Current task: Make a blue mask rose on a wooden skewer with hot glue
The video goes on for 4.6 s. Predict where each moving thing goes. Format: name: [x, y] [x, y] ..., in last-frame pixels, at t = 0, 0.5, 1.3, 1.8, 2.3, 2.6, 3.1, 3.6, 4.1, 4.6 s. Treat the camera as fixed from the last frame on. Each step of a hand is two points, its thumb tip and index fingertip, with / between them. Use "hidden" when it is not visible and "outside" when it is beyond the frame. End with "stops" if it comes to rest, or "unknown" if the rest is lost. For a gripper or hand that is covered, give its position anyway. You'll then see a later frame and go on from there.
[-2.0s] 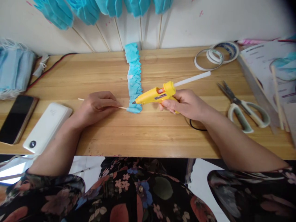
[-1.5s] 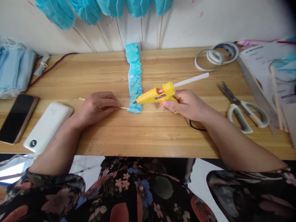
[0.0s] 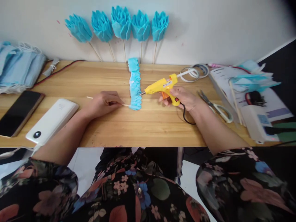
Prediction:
yellow hot glue gun: [165, 86] [158, 73] [158, 87] [158, 88] [161, 88] [162, 86] [158, 87] [158, 87] [160, 87] [159, 85]
right hand: [168, 90]/[163, 99] [155, 80]/[153, 82] [159, 91]/[158, 101] [158, 94]/[159, 102] [159, 94]/[162, 102] [162, 90]/[161, 100] [157, 92]/[158, 101] [156, 93]/[160, 100] [158, 94]/[163, 101] [157, 90]/[158, 99]

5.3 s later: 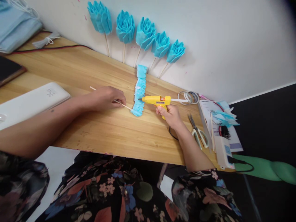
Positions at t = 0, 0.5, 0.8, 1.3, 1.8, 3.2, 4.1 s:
yellow hot glue gun: [160, 101] [160, 101] [168, 97] stops
left hand: [123, 104]/[123, 107] [123, 103]/[122, 107] [122, 103]/[121, 106] [123, 103]/[120, 105] [124, 100]/[120, 103] [120, 98]/[118, 103] [122, 98]/[119, 104]
right hand: [156, 106]/[158, 114] [158, 106]/[159, 114] [168, 101]/[162, 108] [170, 99]/[164, 106] [170, 99]/[164, 105] [170, 98]/[164, 104] [168, 100]/[162, 107]

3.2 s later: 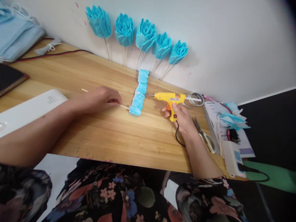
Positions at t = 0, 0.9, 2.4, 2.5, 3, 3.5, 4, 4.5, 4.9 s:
yellow hot glue gun: [171, 99] [170, 100] [162, 105] [166, 104] [161, 103] [161, 103] [163, 103] [162, 102] [166, 99]
right hand: [172, 102]/[166, 108] [170, 104]/[164, 111] [159, 111]/[159, 117] [162, 109]/[159, 115] [158, 108]/[155, 115] [157, 108]/[157, 115] [158, 107]/[156, 114] [157, 107]/[158, 115] [162, 104]/[158, 110]

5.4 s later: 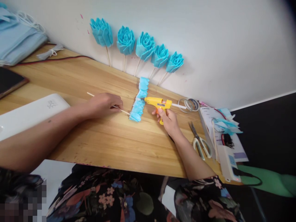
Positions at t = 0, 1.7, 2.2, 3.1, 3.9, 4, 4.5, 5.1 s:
yellow hot glue gun: [160, 104] [165, 106] [164, 106] [170, 105] stops
right hand: [158, 108]/[153, 113] [174, 106]/[171, 114] [173, 108]/[168, 114] [151, 119]/[156, 128] [154, 104]/[158, 116] [151, 100]/[153, 114] [147, 113]/[145, 120] [142, 116]/[144, 121]

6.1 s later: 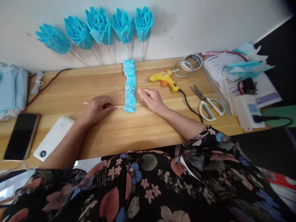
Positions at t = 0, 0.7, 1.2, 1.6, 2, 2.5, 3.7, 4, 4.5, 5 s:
left hand: [115, 106]/[113, 109] [115, 104]/[112, 106] [112, 105]/[109, 107] [111, 104]/[107, 106] [111, 105]/[109, 106] [112, 105]/[109, 107] [119, 106]/[120, 106] [119, 106]/[121, 101] [111, 105]/[109, 106] [110, 102]/[106, 105]
right hand: [136, 88]/[143, 101] [140, 83]/[144, 97] [140, 84]/[143, 98] [138, 90]/[137, 102] [132, 101]/[126, 103] [128, 101]/[126, 106] [129, 101]/[126, 104] stops

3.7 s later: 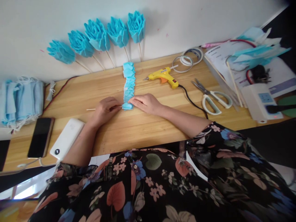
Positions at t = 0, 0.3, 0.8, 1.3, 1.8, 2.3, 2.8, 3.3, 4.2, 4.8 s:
left hand: [121, 106]/[122, 107] [121, 106]/[123, 102] [114, 105]/[112, 107] [112, 103]/[109, 106] [114, 105]/[113, 107] [114, 105]/[116, 107] [112, 104]/[113, 108] [113, 103]/[114, 106] [110, 105]/[112, 108] [112, 105]/[112, 107]
right hand: [130, 101]/[128, 104] [130, 102]/[128, 105] [131, 103]/[129, 105] [131, 103]/[129, 106] [136, 89]/[134, 95] stops

